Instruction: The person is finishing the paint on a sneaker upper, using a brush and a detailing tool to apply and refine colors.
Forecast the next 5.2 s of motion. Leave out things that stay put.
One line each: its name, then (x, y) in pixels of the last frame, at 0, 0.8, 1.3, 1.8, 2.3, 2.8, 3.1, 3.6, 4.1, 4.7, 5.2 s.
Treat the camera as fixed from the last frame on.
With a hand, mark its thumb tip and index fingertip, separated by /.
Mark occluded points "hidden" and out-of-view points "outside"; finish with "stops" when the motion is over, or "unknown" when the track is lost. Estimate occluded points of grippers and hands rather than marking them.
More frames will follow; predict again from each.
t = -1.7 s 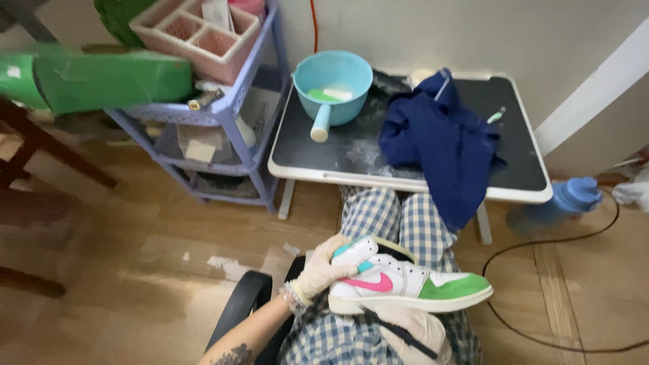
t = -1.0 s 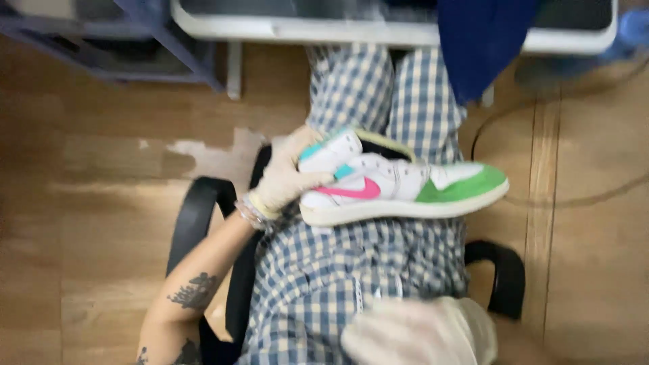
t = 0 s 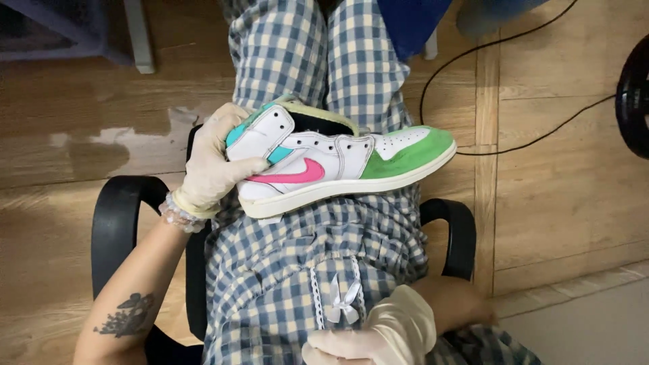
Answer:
long black tweezers: hidden hidden hidden (445, 208) (436, 194) (434, 193) (436, 195) (434, 195) (432, 194) (433, 189) (437, 187)

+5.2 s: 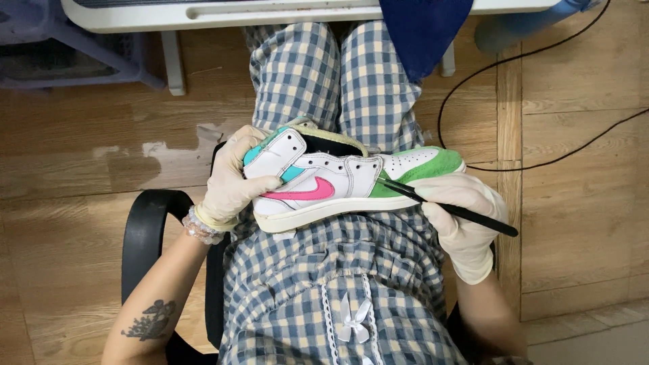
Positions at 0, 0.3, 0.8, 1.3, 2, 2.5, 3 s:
long black tweezers: (449, 208) (446, 210) (451, 210) (447, 209) (450, 209) (568, 168) (434, 91)
right hand: (419, 199)/(424, 193) (417, 199)/(422, 194) (420, 201)/(423, 194) (417, 199)/(420, 194) (418, 200)/(420, 195) (580, 132)/(556, 160) (429, 84)/(425, 92)

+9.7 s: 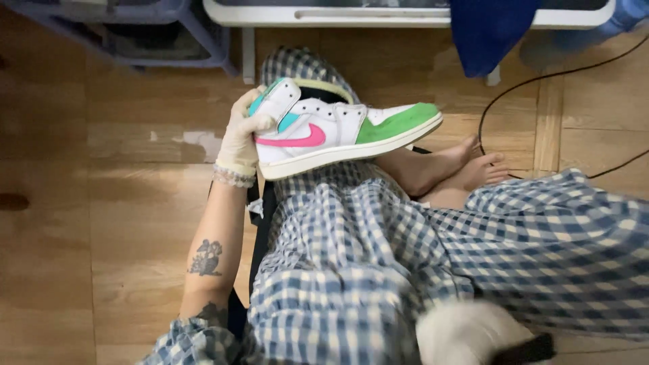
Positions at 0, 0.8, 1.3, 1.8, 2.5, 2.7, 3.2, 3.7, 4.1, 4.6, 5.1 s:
white, green and pink sneaker: (340, 130) (453, 205) (460, 233) (452, 231) (409, 132) (402, 135) (403, 140) (410, 153) (416, 157) (409, 148) (412, 153)
long black tweezers: hidden hidden (489, 302) (468, 275) (563, 107) (516, 102) (439, 125) (439, 125) (446, 173) (459, 161) (449, 136)
left hand: (277, 123)/(264, 110) (365, 206)/(324, 188) (366, 224)/(328, 201) (379, 249)/(367, 207) (334, 159)/(300, 139) (330, 161)/(303, 137) (340, 175)/(304, 156) (346, 183)/(316, 161) (350, 190)/(309, 167) (341, 181)/(313, 160) (342, 184)/(318, 160)

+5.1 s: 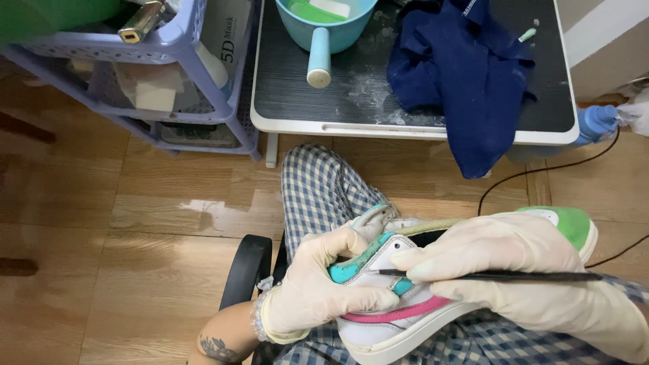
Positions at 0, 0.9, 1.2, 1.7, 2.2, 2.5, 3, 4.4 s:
white, green and pink sneaker: (448, 276) (455, 283) (445, 269) (397, 223) (421, 248) (420, 245) (422, 275) (422, 300)
long black tweezers: (487, 276) (382, 293) (372, 281) (391, 231) (413, 171) hidden hidden (355, 234)
left hand: (389, 300)/(362, 272) (385, 303)/(358, 277) (380, 290)/(348, 270) (382, 254)/(360, 241) (396, 261)/(363, 247) (400, 259)/(369, 256) (417, 250)/(399, 244) (408, 266)/(383, 251)
right hand: (435, 291)/(411, 272) (415, 339)/(396, 314) (383, 335)/(377, 310) (297, 271)/(298, 249) (396, 225)/(382, 224) (412, 307)/(394, 274) (367, 262)/(370, 244) (370, 259)/(375, 254)

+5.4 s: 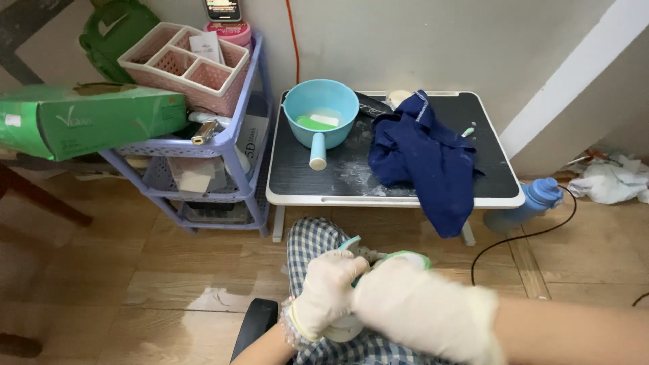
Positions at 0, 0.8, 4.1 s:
right hand: (360, 289)/(363, 291) (374, 262)/(367, 264) (372, 170)/(378, 174)

